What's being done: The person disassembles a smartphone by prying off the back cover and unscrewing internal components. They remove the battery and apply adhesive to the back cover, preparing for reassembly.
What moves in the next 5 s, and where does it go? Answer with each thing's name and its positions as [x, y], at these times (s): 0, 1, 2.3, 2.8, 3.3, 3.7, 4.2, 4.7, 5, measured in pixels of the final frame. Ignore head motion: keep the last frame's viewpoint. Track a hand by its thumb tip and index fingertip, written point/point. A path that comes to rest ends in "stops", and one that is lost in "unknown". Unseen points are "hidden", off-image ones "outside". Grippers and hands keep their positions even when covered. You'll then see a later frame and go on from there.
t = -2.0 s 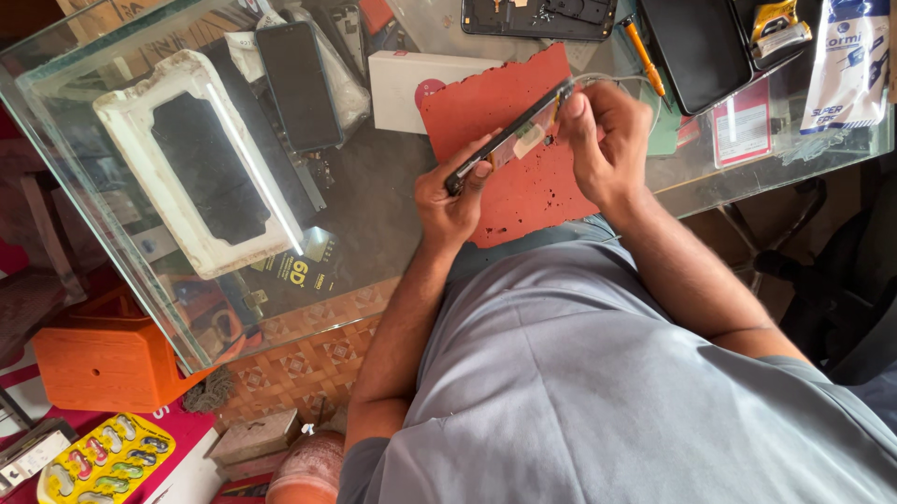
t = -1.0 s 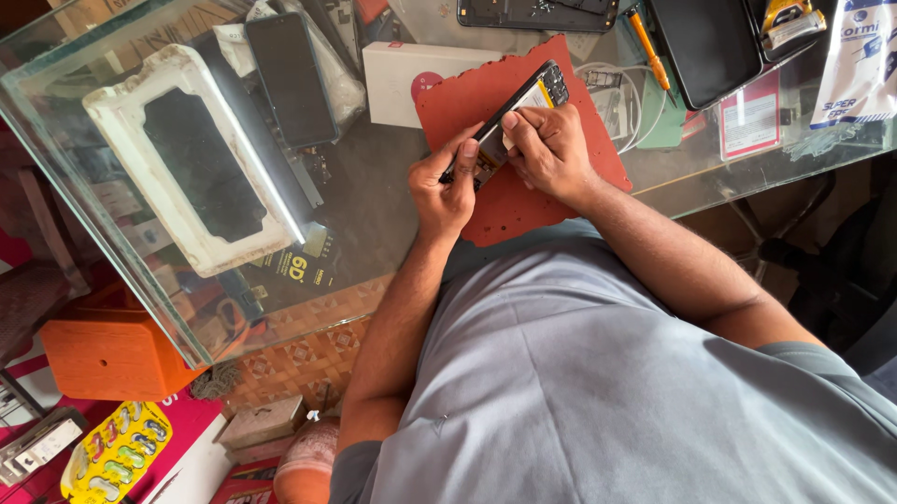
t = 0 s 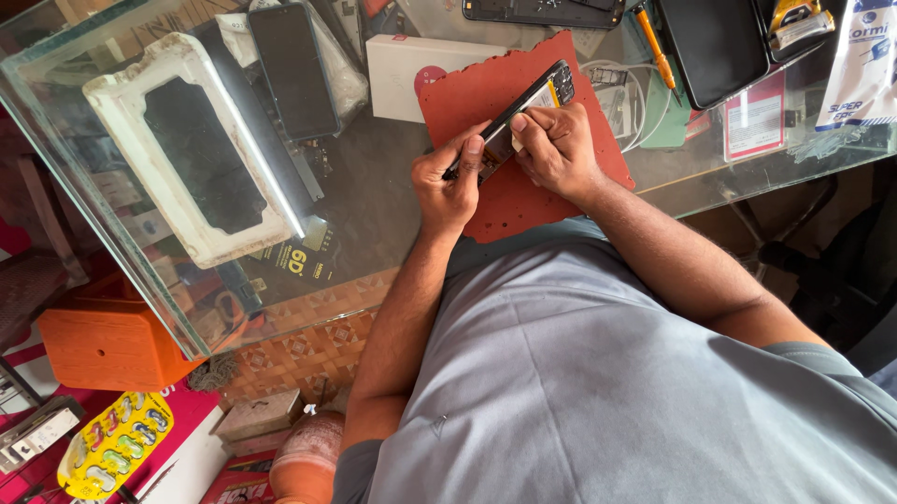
opened black smartphone: [509, 122] [509, 123] [525, 121] [561, 117] [571, 126] [582, 125] [587, 123] [582, 124] [561, 123]
white and yellow phone battery: [516, 122] [516, 123] [522, 125] [545, 112] [550, 117] [556, 113] [556, 112] [548, 112] [535, 115]
left hand: [478, 138]/[486, 120] [475, 139]/[485, 124] [475, 142]/[485, 127] [527, 91]/[536, 65] [561, 81]/[560, 77] [561, 90]/[570, 70] [564, 77]/[567, 67] [557, 82]/[538, 112] [546, 77]/[514, 108]
right hand: [516, 112]/[536, 157] [517, 117]/[540, 159] [519, 121]/[536, 165] [520, 126]/[531, 163] [522, 132]/[523, 155] [522, 132]/[525, 154] [522, 132]/[523, 153] [523, 129]/[532, 159] [517, 125]/[537, 158]

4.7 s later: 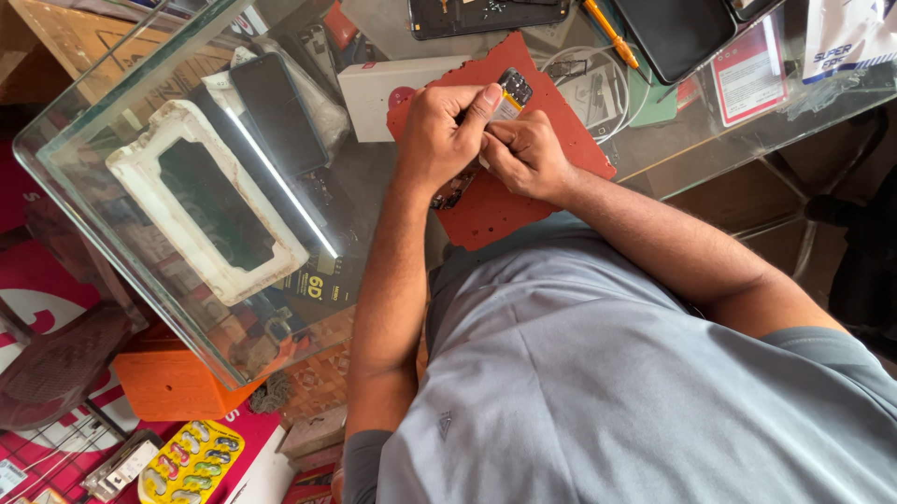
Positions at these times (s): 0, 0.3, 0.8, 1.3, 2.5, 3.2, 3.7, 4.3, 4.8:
opened black smartphone: [486, 136] [473, 137] [461, 133] [450, 130] [460, 154] stops
white and yellow phone battery: [502, 115] [489, 120] [485, 134] [500, 145] [515, 145] [487, 156] [487, 161] [497, 158] [529, 142]
left hand: [499, 87]/[492, 117] [491, 83]/[471, 117] [479, 77]/[459, 114] [477, 105]/[468, 116] [484, 131]/[530, 130] [495, 154]/[486, 137] [498, 161]/[483, 162] [506, 161]/[488, 163] [524, 154]/[508, 151]
right hand: [482, 135]/[500, 162] [477, 133]/[504, 160] [484, 136]/[510, 169] [514, 153]/[509, 163] [559, 155]/[557, 129] [533, 144]/[547, 128] [562, 133]/[556, 121] [547, 131]/[553, 122] [565, 153]/[562, 122]

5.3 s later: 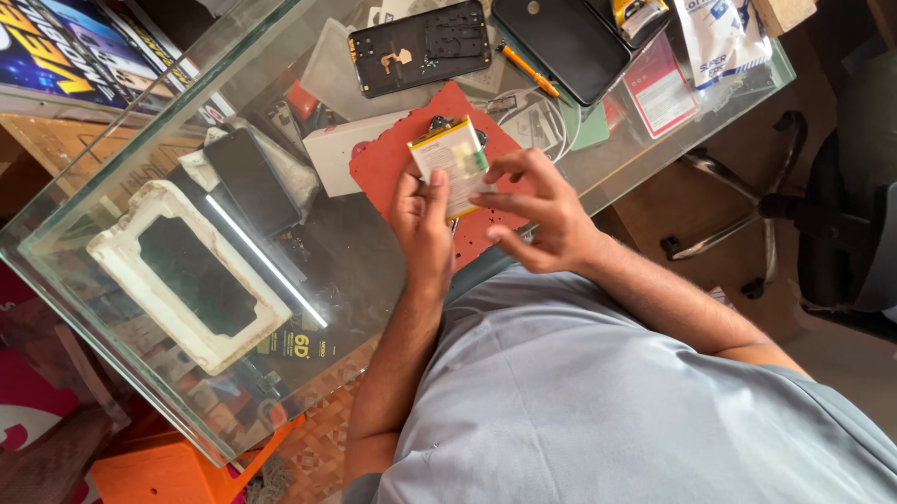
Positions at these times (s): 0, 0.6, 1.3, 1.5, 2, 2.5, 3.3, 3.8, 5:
opened black smartphone: [455, 175] [455, 175] [455, 175] [455, 175] [388, 201] [403, 226] [408, 223] [407, 219] [380, 171]
white and yellow phone battery: [453, 169] [311, 251] [303, 251] [299, 258] stops
left hand: [434, 176]/[440, 162] [291, 237]/[288, 235] [325, 235]/[303, 227] [455, 262]/[381, 215] [430, 241]/[356, 196] [349, 191]/[400, 137] [373, 181]/[413, 133] [365, 176]/[406, 128] [406, 163]/[381, 152]
right hand: [488, 228]/[478, 191] [495, 154]/[493, 112] [482, 94]/[496, 88] [463, 82]/[471, 67] [492, 170]/[485, 139] [444, 215]/[447, 189] [434, 204]/[449, 185] [456, 213]/[441, 209] unknown

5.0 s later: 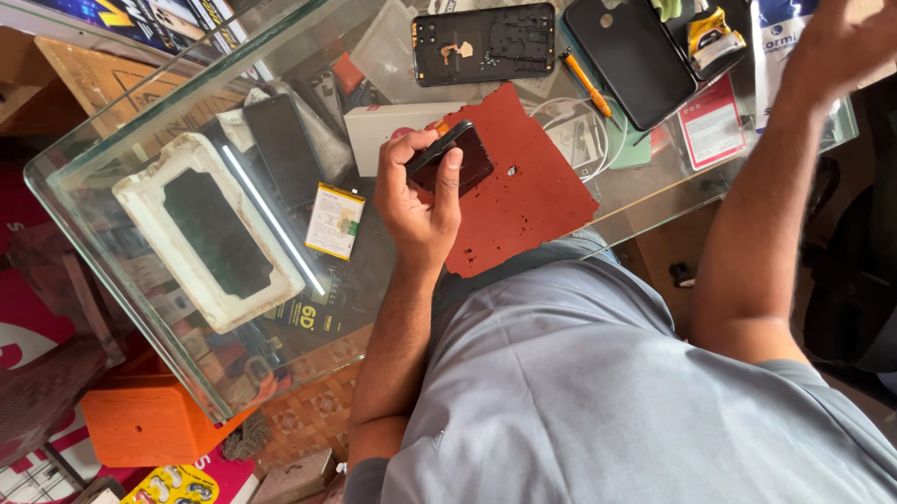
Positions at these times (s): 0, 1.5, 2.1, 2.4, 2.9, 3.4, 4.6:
white oil bottle with red cap: hidden [580, 182] [587, 172] [573, 173] [559, 182] [557, 186] [543, 202]
left hand: [453, 153]/[431, 138] [468, 165]/[456, 131] [461, 167]/[450, 135] [437, 165]/[432, 140] [420, 160]/[421, 141] [407, 156]/[408, 137] [385, 199]/[443, 131]

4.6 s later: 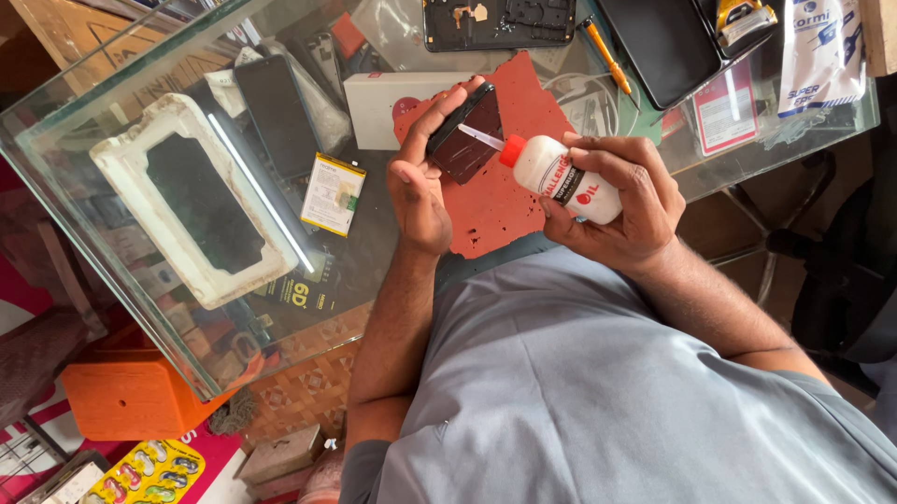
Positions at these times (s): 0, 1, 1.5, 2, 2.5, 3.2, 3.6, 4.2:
white oil bottle with red cap: [565, 178] [526, 204] [532, 210] [579, 173] [735, 108] [793, 66] stops
left hand: [394, 167]/[458, 96] [384, 170]/[449, 92] [385, 156]/[444, 94] [389, 146]/[437, 97] [410, 120]/[434, 95] [509, 117]/[440, 104] [503, 134]/[438, 117] [505, 136]/[442, 115]
right hand: [538, 190]/[581, 150] [508, 219]/[531, 179] [525, 223]/[533, 189] [564, 187]/[586, 151] [714, 127]/[782, 97] [738, 114]/[755, 101] [685, 138]/[669, 125] [636, 170]/[630, 154]

